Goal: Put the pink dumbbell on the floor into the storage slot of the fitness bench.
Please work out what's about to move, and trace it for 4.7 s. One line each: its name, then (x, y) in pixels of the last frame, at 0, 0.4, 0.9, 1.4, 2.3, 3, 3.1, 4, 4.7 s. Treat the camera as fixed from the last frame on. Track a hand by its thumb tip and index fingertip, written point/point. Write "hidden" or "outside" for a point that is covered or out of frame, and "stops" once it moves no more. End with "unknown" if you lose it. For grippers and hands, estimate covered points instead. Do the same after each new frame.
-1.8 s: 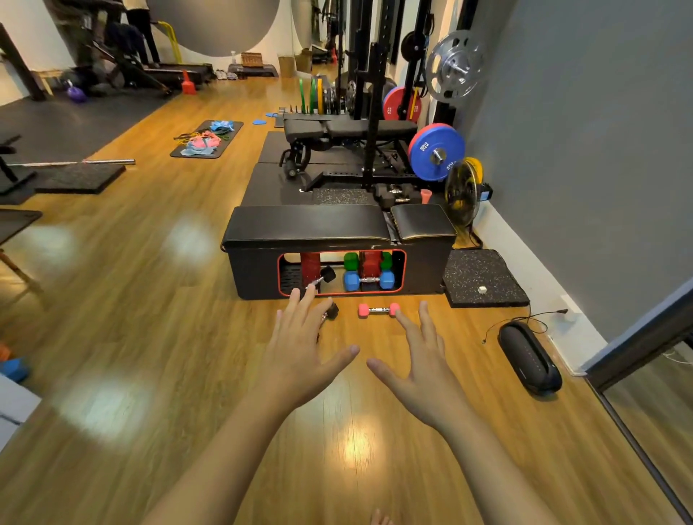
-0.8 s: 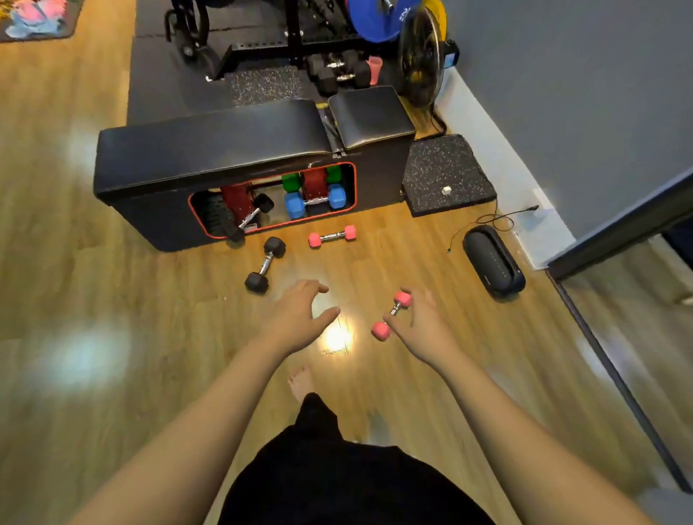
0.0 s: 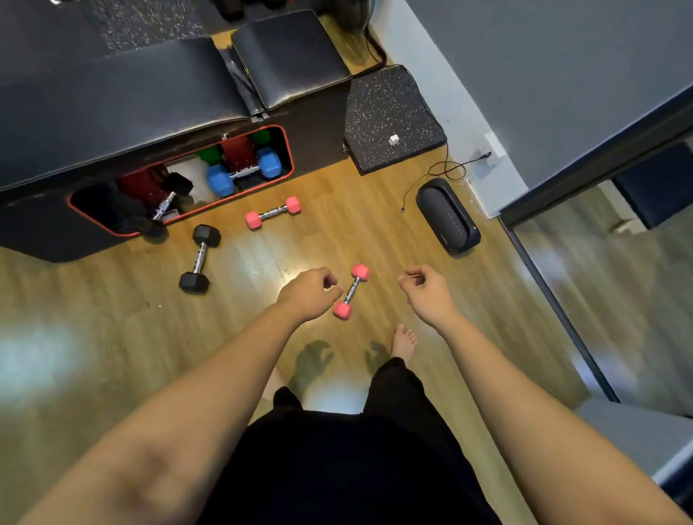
small pink dumbbell: (351, 292) (351, 292) (351, 292) (353, 297) (297, 224) (249, 164) (247, 160) (243, 158) (239, 156)
left hand: (342, 287)/(336, 287) (362, 271)/(361, 276) (349, 286)/(345, 288) (350, 311)/(336, 304) (272, 227)/(265, 217) (227, 179)/(221, 179) (224, 176)/(219, 175) (235, 171)/(220, 172) (259, 226)/(253, 209)
right hand: (398, 276)/(404, 276) (405, 245)/(405, 244) (369, 263)/(370, 260) (360, 276)/(356, 268) (305, 213)/(312, 199) (262, 155)/(267, 145) (261, 152)/(266, 142) (250, 160)/(265, 136) (286, 210)/(284, 201)

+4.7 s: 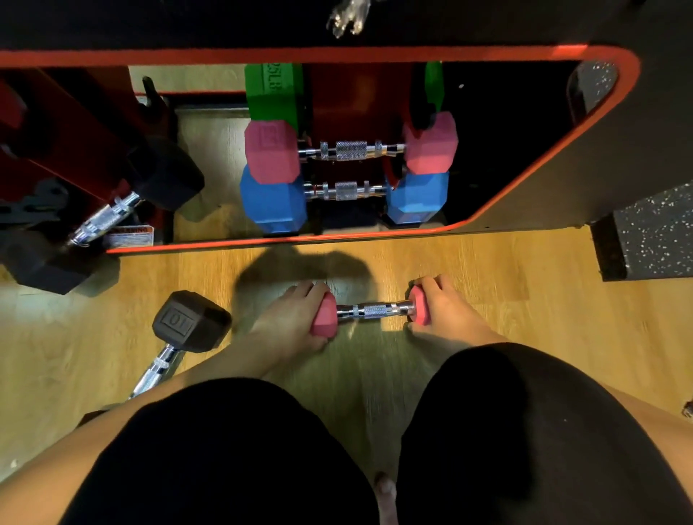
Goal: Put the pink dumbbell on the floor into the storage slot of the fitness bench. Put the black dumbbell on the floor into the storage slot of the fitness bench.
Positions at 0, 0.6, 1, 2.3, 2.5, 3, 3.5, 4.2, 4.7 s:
small pink dumbbell: (374, 311) (365, 179) (377, 99) (393, 95) (408, 76) stops
black hex dumbbell: (155, 373) (155, 373) (155, 373) (155, 373) (155, 373) (145, 387) (165, 369) (163, 378) (164, 387)
left hand: (328, 342)/(329, 288) (277, 232)/(255, 133) (279, 143)/(233, 166) (303, 172)/(245, 170) (218, 232)/(175, 176) (61, 438)/(9, 436) (128, 430)/(53, 448) (126, 434)/(62, 437) (126, 441)/(64, 441)
right hand: (411, 320)/(412, 293) (429, 207)/(477, 127) (441, 97)/(486, 85) (390, 182)/(455, 141) (254, 291)/(298, 232) (129, 391)/(116, 323) (173, 359)/(158, 295) (181, 363)/(179, 304) (188, 374)/(198, 311)

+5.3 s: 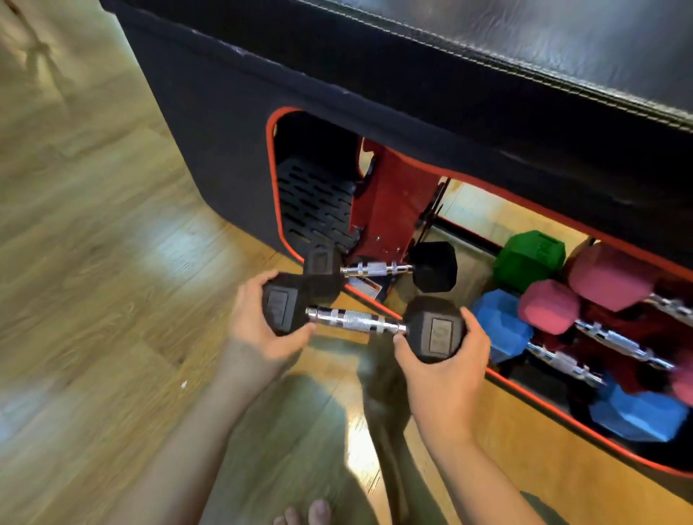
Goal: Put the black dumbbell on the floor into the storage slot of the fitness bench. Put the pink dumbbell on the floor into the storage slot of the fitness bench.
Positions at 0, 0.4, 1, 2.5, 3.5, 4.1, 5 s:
black hex dumbbell: (357, 320) (389, 190) (399, 190) hidden hidden hidden hidden
left hand: (316, 329)/(283, 276) (354, 181)/(314, 124) (370, 194)/(331, 117) unknown
right hand: (398, 335)/(459, 309) (438, 199)/(490, 220) (412, 214)/(440, 256) unknown

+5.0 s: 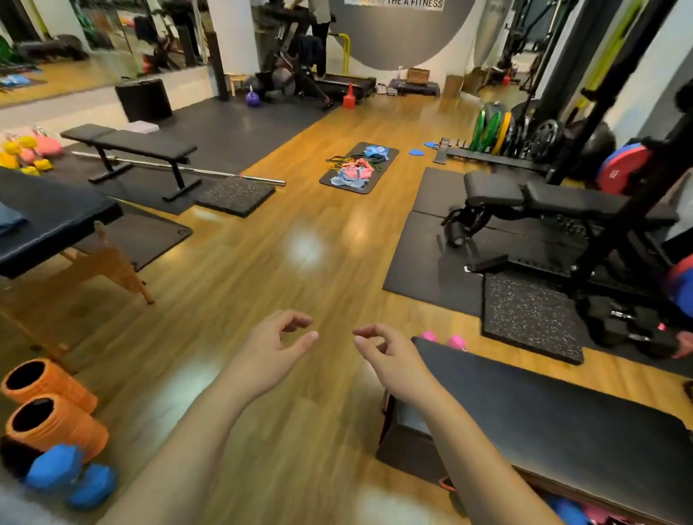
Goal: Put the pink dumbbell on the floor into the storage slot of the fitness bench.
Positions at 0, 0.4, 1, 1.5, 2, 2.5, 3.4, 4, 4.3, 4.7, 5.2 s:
left hand: (315, 335)/(313, 327) (310, 263)/(311, 258) (345, 197)/(346, 196) (366, 174)/(368, 176) (407, 185)/(410, 186) (471, 182)/(473, 182) (535, 177)/(537, 181) (595, 207)/(595, 210) (613, 218)/(613, 221) (613, 242)/(613, 247) (612, 291)/(610, 295)
right hand: (357, 334)/(352, 334) (342, 274)/(341, 274) (362, 207)/(362, 209) (379, 188)/(380, 191) (413, 204)/(414, 209) (472, 212)/(473, 215) (515, 197)/(516, 199) (567, 228)/(567, 232) (583, 236)/(581, 241) (570, 250)/(570, 253) (578, 291)/(578, 293)

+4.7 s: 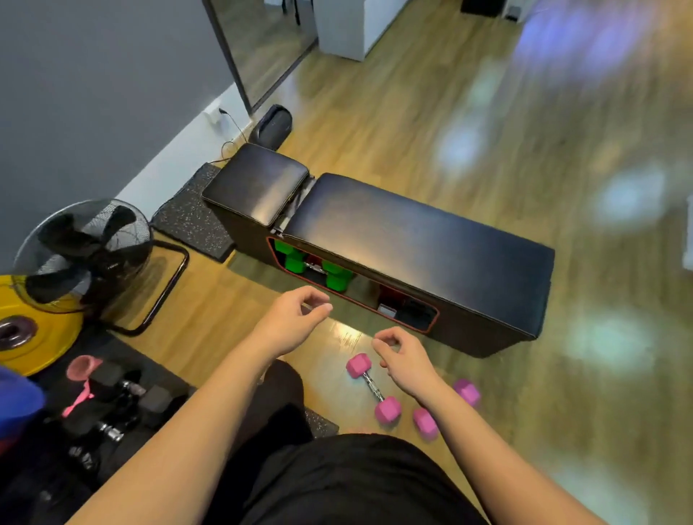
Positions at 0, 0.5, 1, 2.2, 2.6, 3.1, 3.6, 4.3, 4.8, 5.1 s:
magenta-pink hex dumbbell: (374, 388) (374, 388) (374, 388) (373, 389) (371, 389) (379, 347) (388, 314) (394, 301) stops
left hand: (331, 304)/(331, 301) (340, 274)/(340, 276) (368, 309)/(366, 313) (365, 379)/(371, 359) (362, 376)/(369, 358) (366, 337)/(370, 318) (372, 308)/(371, 289) (381, 305)/(376, 281) (380, 302)/(379, 281) (377, 305)/(374, 277)
right hand: (375, 339)/(373, 339) (379, 290)/(380, 289) (390, 345)/(389, 341) (379, 401)/(401, 412) (378, 400)/(397, 408) (387, 358)/(409, 360) (398, 322)/(419, 319) (398, 309)/(427, 302) (400, 309)/(425, 302) (396, 322)/(420, 316)

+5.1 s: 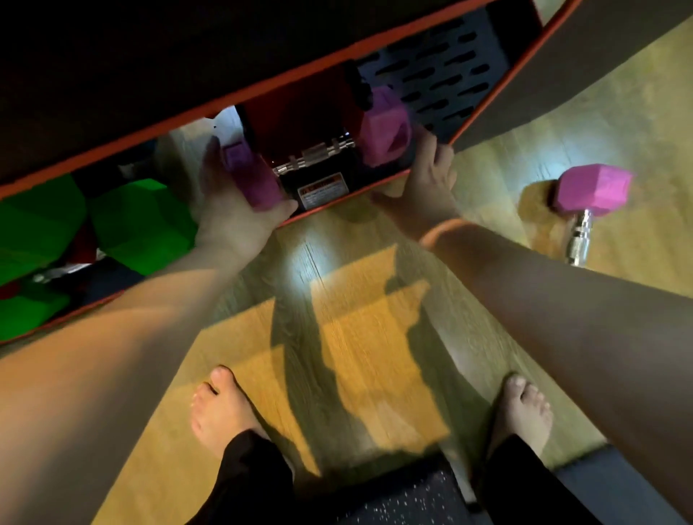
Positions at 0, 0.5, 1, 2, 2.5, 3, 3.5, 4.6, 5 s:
magenta-pink hex dumbbell: (580, 236) (580, 236) (584, 247) (387, 325) (378, 325) (377, 317) (345, 227) (308, 103) (304, 97)
left hand: (295, 203)/(213, 142) (509, 328)/(472, 269) (579, 287)/(553, 284) (341, 330)/(303, 303) (341, 327)/(293, 317) (339, 324)/(287, 314) (284, 250)/(205, 239) (228, 212)/(263, 253) (222, 166)/(244, 194)
right hand: (373, 196)/(412, 129) (554, 307)/(595, 277) (557, 308)/(580, 285) (432, 324)/(467, 292) (416, 331)/(450, 313) (417, 322)/(456, 307) (409, 234)/(468, 195) (344, 75)/(459, 9) (354, 93)/(483, 9)

